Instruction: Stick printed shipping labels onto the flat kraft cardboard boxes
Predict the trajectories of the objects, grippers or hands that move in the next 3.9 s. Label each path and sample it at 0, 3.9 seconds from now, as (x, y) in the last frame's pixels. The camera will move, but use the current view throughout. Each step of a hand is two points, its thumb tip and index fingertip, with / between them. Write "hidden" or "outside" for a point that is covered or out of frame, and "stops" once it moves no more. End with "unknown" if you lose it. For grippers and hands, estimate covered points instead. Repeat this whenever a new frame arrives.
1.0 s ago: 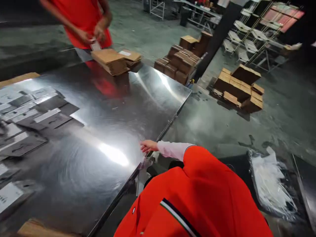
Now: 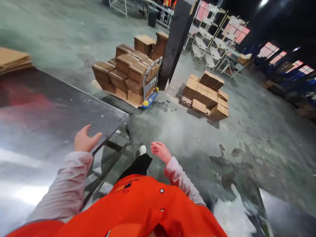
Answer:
left hand: (100, 132)/(91, 126) (64, 159)/(72, 156)
right hand: (152, 136)/(152, 138) (71, 133)/(81, 133)

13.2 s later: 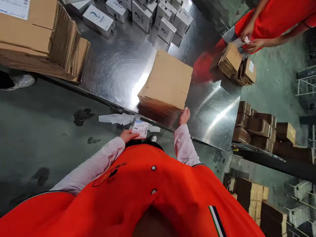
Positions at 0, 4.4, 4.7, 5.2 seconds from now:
strip of printed shipping labels: (140, 129) (118, 81) (172, 108) (167, 109)
flat kraft cardboard box: hidden (200, 104) (194, 115) (194, 115)
left hand: (140, 134)/(137, 134) (120, 88)/(118, 82) (169, 126)/(165, 117) (171, 102)/(163, 105)

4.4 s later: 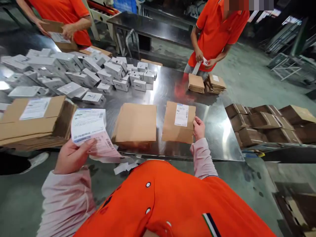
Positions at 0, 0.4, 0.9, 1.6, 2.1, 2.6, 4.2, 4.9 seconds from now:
strip of printed shipping labels: (93, 134) (143, 137) (140, 140) (133, 142) (127, 122) (116, 117) (113, 151) (108, 110)
flat kraft cardboard box: (179, 122) (175, 134) (175, 134) (175, 134) (175, 134) (175, 134) hidden hidden
flat kraft cardboard box: (137, 122) (137, 122) (137, 122) (137, 122) (140, 124) hidden (168, 126) (168, 126)
flat kraft cardboard box: hidden hidden hidden hidden hidden (136, 124) (136, 124) (176, 120)
left hand: (93, 138)/(95, 134) (140, 154)/(139, 147) (139, 133)/(136, 137) (137, 153)/(136, 153) (121, 121)/(122, 121) (122, 123)/(119, 120) (113, 153)/(114, 154) (120, 126)/(116, 124)
right hand: (191, 118)/(193, 115) (140, 137)/(139, 134) (139, 131)/(138, 132) (137, 106)/(139, 98) (145, 128)/(145, 121) unknown

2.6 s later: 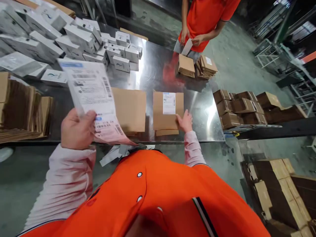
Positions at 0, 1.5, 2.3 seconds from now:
strip of printed shipping labels: (94, 102) (96, 142) (81, 93)
flat kraft cardboard box: (128, 109) (128, 109) (167, 106)
left hand: (103, 110)/(100, 107) (97, 145)/(99, 145) (102, 114)/(96, 112)

